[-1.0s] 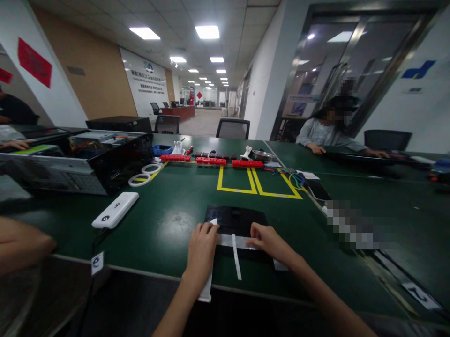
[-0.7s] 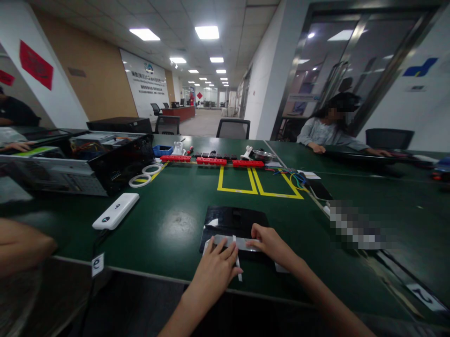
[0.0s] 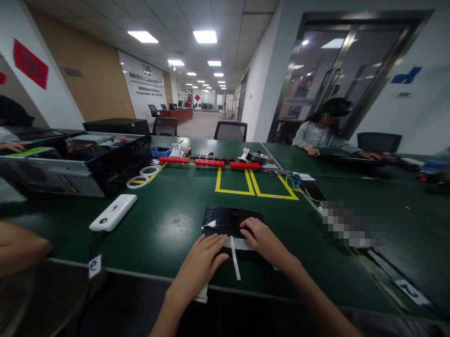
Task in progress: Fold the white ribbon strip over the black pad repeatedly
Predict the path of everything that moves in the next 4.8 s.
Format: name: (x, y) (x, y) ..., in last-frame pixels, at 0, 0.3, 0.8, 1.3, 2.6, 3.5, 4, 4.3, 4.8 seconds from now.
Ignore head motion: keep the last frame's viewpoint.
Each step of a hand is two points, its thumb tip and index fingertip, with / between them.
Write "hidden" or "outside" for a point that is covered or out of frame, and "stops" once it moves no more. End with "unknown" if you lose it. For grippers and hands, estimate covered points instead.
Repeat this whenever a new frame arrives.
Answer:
black rectangular pad: (233, 233) (234, 232) (263, 233) (303, 236) (307, 237) (238, 237) (233, 238) stops
white flat ribbon strip: (233, 242) (234, 244) (266, 244) (310, 248) (329, 236) (245, 242) (236, 274) (240, 253) (232, 247)
left hand: (224, 253)/(228, 238) (180, 239)/(182, 232) (178, 242)/(180, 235) unknown
right hand: (243, 229)/(239, 229) (221, 244)/(219, 226) (252, 242)/(247, 222) (300, 239)/(293, 222) (329, 232)/(336, 244) (246, 240)/(241, 228) (244, 274)/(244, 279) (244, 252)/(244, 251) (235, 248)/(236, 245)

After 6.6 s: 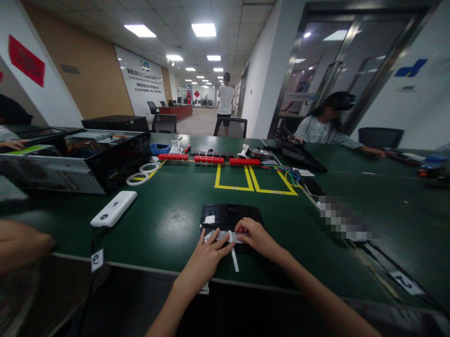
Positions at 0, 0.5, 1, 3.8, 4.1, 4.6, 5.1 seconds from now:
black rectangular pad: (233, 229) (233, 230) (264, 230) (267, 225) (237, 226) (228, 231) (229, 231)
white flat ribbon strip: (231, 238) (232, 241) (268, 242) (291, 210) (262, 214) (265, 218) (263, 236)
left hand: (210, 254)/(236, 243) (182, 231)/(186, 225) (181, 234)/(185, 228) (182, 234)/(186, 230) (188, 241)/(194, 231) (189, 245)/(195, 241) (189, 252)/(192, 229)
right hand: (239, 236)/(237, 235) (207, 238)/(201, 221) (246, 244)/(237, 222) (295, 227)/(292, 225) (271, 228)/(267, 230) (270, 235)/(267, 234) (284, 250)/(282, 253)

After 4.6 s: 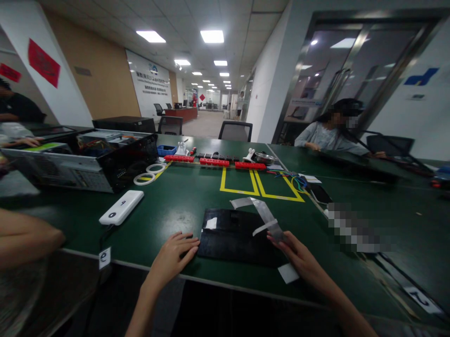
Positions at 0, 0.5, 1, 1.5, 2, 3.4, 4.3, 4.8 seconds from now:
black rectangular pad: (236, 235) (236, 235) (236, 235) (236, 235) (236, 235) (236, 235) (288, 238) (313, 242)
white flat ribbon strip: (273, 224) (273, 242) (244, 262) (233, 243) (232, 243) (233, 242) (291, 249) (317, 252)
left hand: (196, 248)/(202, 244) (199, 255)/(202, 232) (218, 254)/(221, 248) (215, 235)/(217, 236) (214, 237)/(216, 233) (205, 243)/(211, 228) (189, 237)/(191, 230) (189, 237)/(191, 229)
right hand: (279, 241)/(275, 240) (295, 258)/(293, 261) (271, 270)/(263, 267) (252, 245)/(247, 242) (253, 247)/(249, 242) (242, 234)/(236, 231) (273, 253)/(262, 231) (305, 256)/(294, 243)

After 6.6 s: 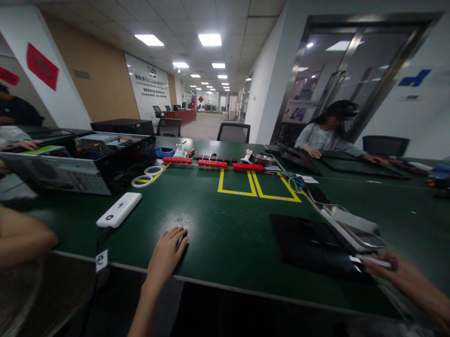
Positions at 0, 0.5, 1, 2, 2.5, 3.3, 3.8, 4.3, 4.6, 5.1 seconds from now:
black rectangular pad: (314, 243) (312, 242) (283, 239) (229, 233) stops
white flat ribbon strip: (366, 245) (362, 246) (334, 244) (275, 241) (243, 283) (225, 242) stops
left hand: (186, 238)/(188, 230) (186, 238)/(188, 231) (186, 238)/(188, 231) (195, 249)/(196, 232) (206, 285)/(205, 252) (208, 235)/(210, 235) (208, 237)/(211, 233) (235, 275)/(233, 247) (234, 276)/(233, 246) (234, 270)/(232, 244)
right hand: (363, 256)/(371, 257) (352, 252)/(358, 250) unknown

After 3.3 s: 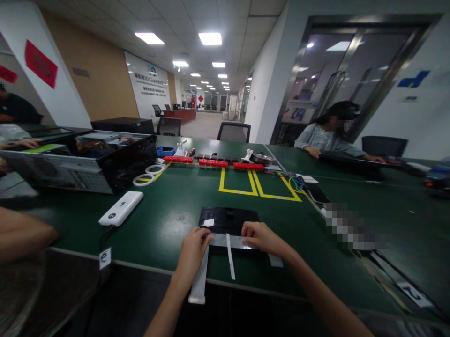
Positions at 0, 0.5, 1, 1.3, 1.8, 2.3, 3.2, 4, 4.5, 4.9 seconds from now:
black rectangular pad: (231, 232) (231, 232) (231, 232) (231, 232) (231, 232) (230, 232) (304, 238) (312, 241) (312, 241) (304, 242)
white flat ribbon strip: (229, 241) (228, 239) (229, 239) (228, 237) (228, 238) (229, 241) (311, 246) (322, 248) (361, 232) (356, 241)
left hand: (211, 234)/(213, 234) (211, 235)/(214, 232) (238, 273)/(235, 245) (237, 274)/(235, 245) (236, 268)/(234, 243) (188, 230)/(190, 223) (188, 233)/(190, 227) stops
right hand: (242, 240)/(244, 240) (242, 240)/(242, 240) (242, 239)/(243, 238) (242, 239)/(244, 238) (243, 238)/(243, 236) (209, 245)/(204, 227) (294, 248)/(285, 229) (319, 249)/(323, 247) (362, 237)/(368, 227) unknown

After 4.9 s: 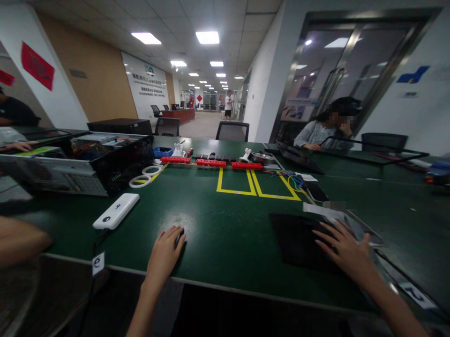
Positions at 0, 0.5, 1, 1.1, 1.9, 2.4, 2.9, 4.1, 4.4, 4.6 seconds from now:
black rectangular pad: (303, 242) (293, 243) (244, 245) (238, 244) stops
white flat ribbon strip: (357, 241) (357, 241) (357, 241) (357, 241) (356, 241) (329, 217) (243, 252) (233, 250) stops
left hand: (183, 236)/(186, 230) (184, 236)/(186, 229) (184, 236)/(186, 230) (187, 239)/(189, 230) (208, 250)/(212, 239) (209, 246)/(211, 234) (195, 251)/(207, 242) (205, 250)/(204, 254) (233, 275)/(239, 257) (235, 281)/(240, 261)

